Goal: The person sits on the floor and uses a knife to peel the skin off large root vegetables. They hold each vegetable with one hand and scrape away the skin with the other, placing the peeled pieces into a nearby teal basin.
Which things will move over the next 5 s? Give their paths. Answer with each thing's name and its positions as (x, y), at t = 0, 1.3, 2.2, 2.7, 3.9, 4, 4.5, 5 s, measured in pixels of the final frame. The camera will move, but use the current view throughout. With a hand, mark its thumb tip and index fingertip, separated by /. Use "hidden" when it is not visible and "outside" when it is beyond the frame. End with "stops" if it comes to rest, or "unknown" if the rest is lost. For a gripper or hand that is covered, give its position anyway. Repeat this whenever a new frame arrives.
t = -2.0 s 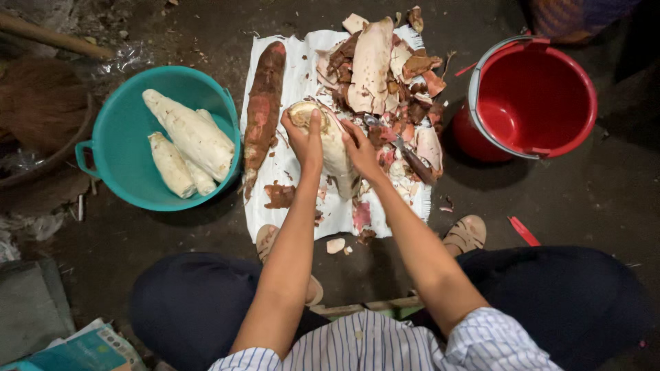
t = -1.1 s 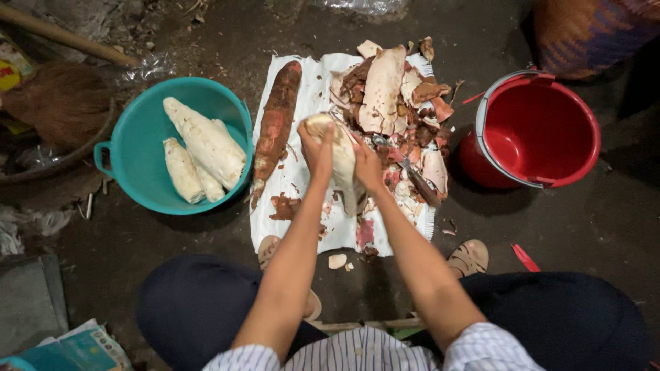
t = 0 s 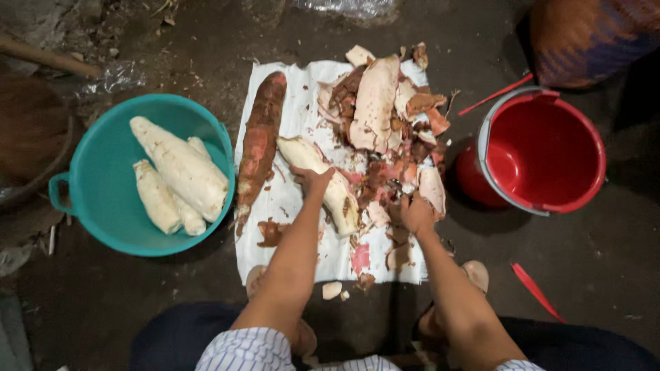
partly peeled cassava root: (324, 181) (330, 184) (330, 185) (332, 185) (334, 188) stops
knife with brown handle: (403, 200) (353, 193) (359, 185) (356, 214) (370, 183) (364, 186) (357, 189) (354, 211)
left hand: (334, 168)/(287, 167) (343, 193)/(311, 166) (341, 195)/(311, 166) (343, 196)/(312, 167) (344, 198)/(315, 170) (344, 198)/(316, 171) (344, 203)/(317, 174) (343, 205)/(317, 175)
right hand: (403, 196)/(411, 195) (357, 207)/(356, 194) (362, 189)/(364, 191) (360, 217)/(354, 197) (378, 187)/(374, 193) (374, 183)/(375, 195) (366, 197)/(361, 197) (363, 219)/(358, 202)

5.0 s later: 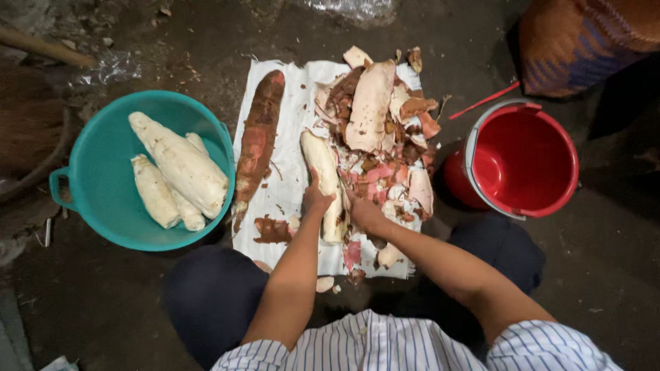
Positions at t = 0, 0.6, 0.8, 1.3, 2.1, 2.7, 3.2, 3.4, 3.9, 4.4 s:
knife with brown handle: (346, 201) (343, 187) (346, 199) (351, 178) (342, 184) hidden hidden hidden hidden (352, 181)
right hand: (354, 210)/(349, 193) (350, 198)/(345, 179) (358, 218)/(351, 189) (360, 192)/(355, 186) (349, 197)/(345, 182) (341, 211)/(343, 182) (334, 199)/(342, 179) (334, 208)/(341, 177) (345, 206)/(342, 179) (364, 187)/(353, 167)

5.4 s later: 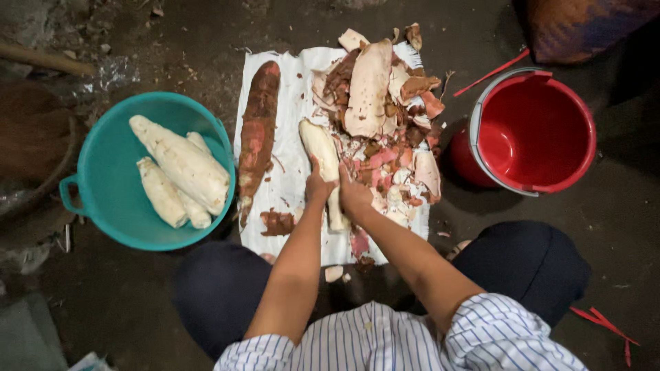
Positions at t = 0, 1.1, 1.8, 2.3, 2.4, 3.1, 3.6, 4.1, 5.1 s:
knife with brown handle: hidden (350, 171) (350, 182) (350, 177) (350, 178) (347, 165) (348, 166) (348, 168) (383, 145)
right hand: (345, 190)/(342, 167) (357, 188)/(354, 165) (355, 194)/(350, 181) (354, 189)/(348, 175) (354, 188)/(348, 175) (355, 180)/(349, 170) (342, 190)/(336, 166) (357, 179)/(348, 163) (381, 166)/(384, 143)

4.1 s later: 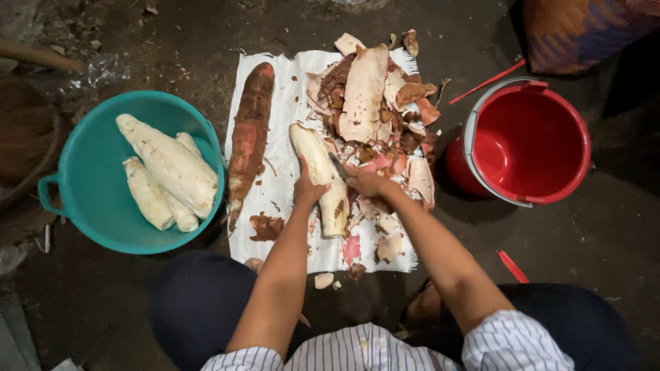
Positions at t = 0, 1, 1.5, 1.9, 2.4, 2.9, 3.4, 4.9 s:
partly peeled cassava root: (323, 177) (320, 176) (321, 176) (318, 174) (321, 169) (330, 159) (342, 165) (342, 150)
knife with brown handle: (342, 171) (378, 149) (375, 139) (387, 150) stops
left hand: (329, 187)/(298, 155) (328, 185)/(297, 158) (322, 177)/(306, 154) (330, 184)/(299, 174) (344, 174)/(318, 192) (341, 151)/(347, 157) (357, 157)/(362, 158) (345, 135)/(329, 113)
right hand: (352, 181)/(344, 164) (377, 169)/(380, 146) (375, 175)/(386, 150) (336, 185)/(341, 189) (346, 181)/(351, 176) (351, 151)/(361, 150) (372, 162)/(370, 158) (350, 140)/(360, 118)

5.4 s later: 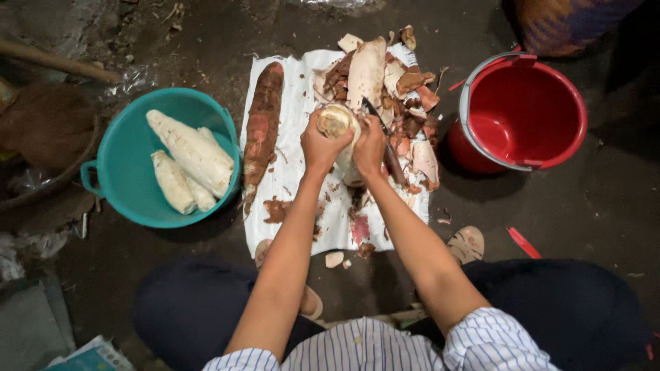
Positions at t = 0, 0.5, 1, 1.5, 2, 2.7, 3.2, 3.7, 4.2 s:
partly peeled cassava root: (343, 143) (329, 154) (341, 145) (342, 149) (330, 146) (332, 132) (361, 141) (368, 146) (357, 140)
knife with brown handle: (385, 138) (385, 138) (385, 138) (385, 138) (378, 128) (387, 125) (358, 96) (369, 97) (387, 111)
left hand: (351, 129)/(321, 109) (322, 152)/(306, 129) (348, 145)/(329, 114) (355, 145)/(331, 111) (326, 133)/(298, 103) (330, 121)/(310, 92) (369, 121)/(343, 92) (376, 126)/(355, 98) (360, 124)/(335, 97)
right hand: (366, 124)/(363, 118) (376, 117)/(374, 114) (342, 125)/(339, 105) (356, 133)/(352, 113) (375, 136)/(377, 129) (381, 128)/(388, 124) (388, 122)/(382, 100) (391, 121)/(389, 99) (403, 133)/(401, 118)

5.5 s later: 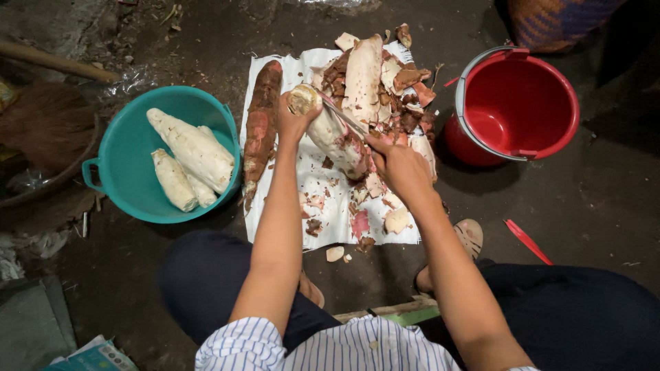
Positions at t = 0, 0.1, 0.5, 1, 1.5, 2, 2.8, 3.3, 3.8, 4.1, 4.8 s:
partly peeled cassava root: (330, 133) (329, 131) (325, 131) (356, 130) (342, 128) (337, 125) (327, 134) (320, 128) (326, 137) (325, 141) (317, 131)
knife with brown handle: (353, 125) (352, 124) (349, 121) (378, 106) (363, 116) (359, 114) (372, 121) (368, 127) stops
left hand: (320, 108)/(291, 92) (319, 108)/(293, 91) (313, 108)/(297, 95) (362, 115)/(341, 87) (339, 104)/(312, 85) (332, 105)/(307, 86) (316, 110)/(300, 93) (319, 106)/(310, 95) (320, 113)/(310, 104) (315, 117)/(304, 108) (319, 109)/(286, 100)
right hand: (374, 153)/(369, 139) (372, 154)/(370, 137) (371, 143)/(360, 131) (384, 111)/(383, 88) (382, 145)/(377, 125) (376, 137)/(367, 123) (358, 135)/(371, 117) (328, 103)/(327, 99) (345, 102)/(346, 113) (360, 108)/(355, 115) (334, 134)/(339, 121)

